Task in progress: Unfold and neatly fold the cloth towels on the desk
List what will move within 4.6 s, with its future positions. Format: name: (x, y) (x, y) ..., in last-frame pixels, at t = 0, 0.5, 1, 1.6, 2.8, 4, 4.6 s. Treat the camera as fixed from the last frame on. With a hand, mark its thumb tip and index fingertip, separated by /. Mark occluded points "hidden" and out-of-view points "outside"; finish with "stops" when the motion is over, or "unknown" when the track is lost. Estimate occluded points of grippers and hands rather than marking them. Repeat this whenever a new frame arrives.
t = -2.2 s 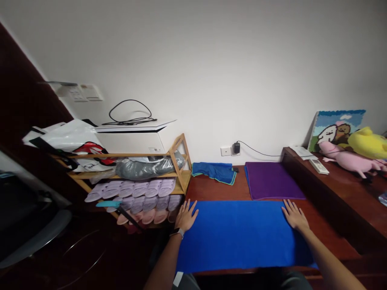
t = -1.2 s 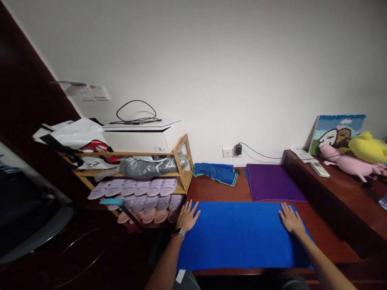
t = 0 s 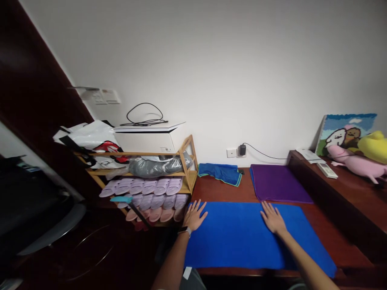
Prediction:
left hand: (206, 212)/(206, 202) (203, 208)/(200, 201) (202, 211)/(201, 202) (202, 210)/(201, 201) (205, 227)/(205, 215) (190, 244)/(191, 231) (200, 209)/(200, 201)
right hand: (262, 213)/(263, 203) (294, 215)/(296, 207) (223, 212)/(224, 203) (293, 215)/(295, 206) (298, 237)/(297, 224) (306, 233)/(304, 224) (290, 210)/(290, 202)

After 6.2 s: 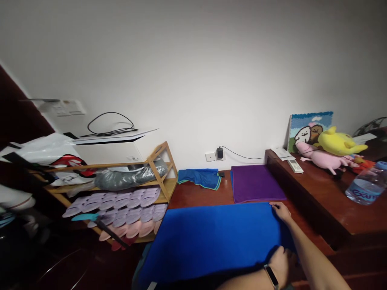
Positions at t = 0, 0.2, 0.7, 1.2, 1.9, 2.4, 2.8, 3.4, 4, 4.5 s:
plain blue towel: (219, 240) (219, 239) (210, 241) (187, 255) (180, 256) (171, 246) (178, 223) (181, 237) (165, 244) (203, 241)
left hand: (297, 270)/(293, 270) (301, 272)/(294, 267) (268, 252)/(264, 258) unknown
right hand: (273, 205)/(270, 205) (272, 202)/(269, 200) (253, 188)/(253, 191) (172, 207)/(170, 207) (169, 212)/(166, 215) (196, 190)/(195, 191) (227, 181)/(227, 179) (247, 183)/(246, 180) (257, 210)/(251, 206) (230, 195)/(229, 192)

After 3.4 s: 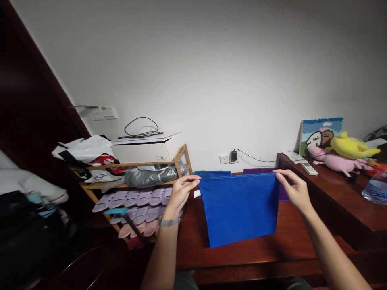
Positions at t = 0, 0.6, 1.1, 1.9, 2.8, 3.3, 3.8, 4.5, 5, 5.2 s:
plain blue towel: (240, 207) (234, 194) (231, 228) (235, 236) (233, 235) (232, 226) stops
left hand: (200, 180)/(198, 178) (188, 191)/(185, 190) (207, 198)/(210, 194) (227, 226)/(224, 216) (219, 224)/(215, 214) (214, 221)/(213, 211) (245, 212)/(245, 204) (213, 208)/(210, 201) (210, 209)/(207, 202) (227, 207)/(225, 200)
right hand: (276, 174)/(273, 173) (289, 195)/(284, 191) (249, 192)/(247, 189) (230, 214)/(227, 206) (246, 218)/(246, 208) (247, 210)/(249, 202) stops

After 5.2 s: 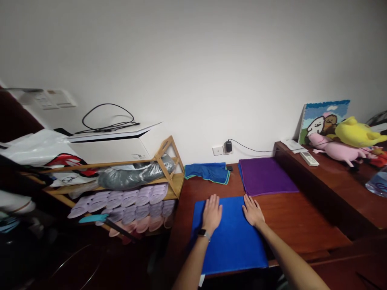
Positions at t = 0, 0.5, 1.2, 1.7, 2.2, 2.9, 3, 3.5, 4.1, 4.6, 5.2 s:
left hand: (221, 205)/(219, 196) (219, 208)/(216, 199) (211, 209)/(210, 199) (231, 211)/(228, 200) (205, 211)/(201, 202) (243, 210)/(241, 200) (233, 210)/(230, 200) (204, 211)/(200, 202) (232, 209)/(228, 199) (205, 210)/(202, 201) (217, 211)/(216, 202)

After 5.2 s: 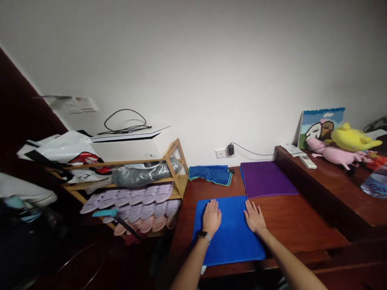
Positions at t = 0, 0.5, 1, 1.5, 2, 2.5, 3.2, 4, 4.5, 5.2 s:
left hand: (219, 209)/(219, 201) (220, 215)/(216, 205) (208, 218)/(203, 208) (243, 205)/(241, 197) (204, 209)/(200, 201) (218, 210)/(217, 200) (202, 218)/(199, 209) (245, 223)/(241, 212) (201, 226)/(199, 215) (247, 229)/(245, 215)
right hand: (245, 210)/(246, 201) (245, 210)/(246, 201) (241, 204)/(243, 196) (243, 207)/(243, 197) (241, 204)/(244, 196) (242, 212)/(245, 203) (243, 213)/(245, 203) (246, 222)/(246, 211) (245, 220)/(247, 209) (246, 227)/(246, 215)

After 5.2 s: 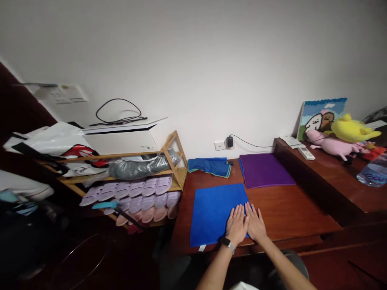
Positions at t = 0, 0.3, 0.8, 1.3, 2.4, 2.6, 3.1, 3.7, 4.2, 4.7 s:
plain blue towel: (222, 213) (222, 213) (222, 213) (222, 213) (223, 221) (226, 220) (257, 234) (267, 150) (262, 167) (262, 167)
left hand: (245, 218)/(244, 206) (216, 223)/(212, 210) (207, 230)/(204, 215) (234, 226)/(231, 211) (192, 258)/(198, 252) (189, 249)/(194, 244) (207, 196)/(211, 196) (241, 151)/(243, 151) (222, 201)/(224, 195) (205, 204)/(207, 197)
right hand: (244, 216)/(244, 205) (244, 215)/(245, 204) (247, 225)/(248, 212) (247, 228)/(248, 215) (261, 246)/(254, 241) (269, 235)/(260, 229) (302, 199)/(295, 195) (299, 142)/(296, 141) (273, 198)/(269, 198) (221, 183)/(218, 179)

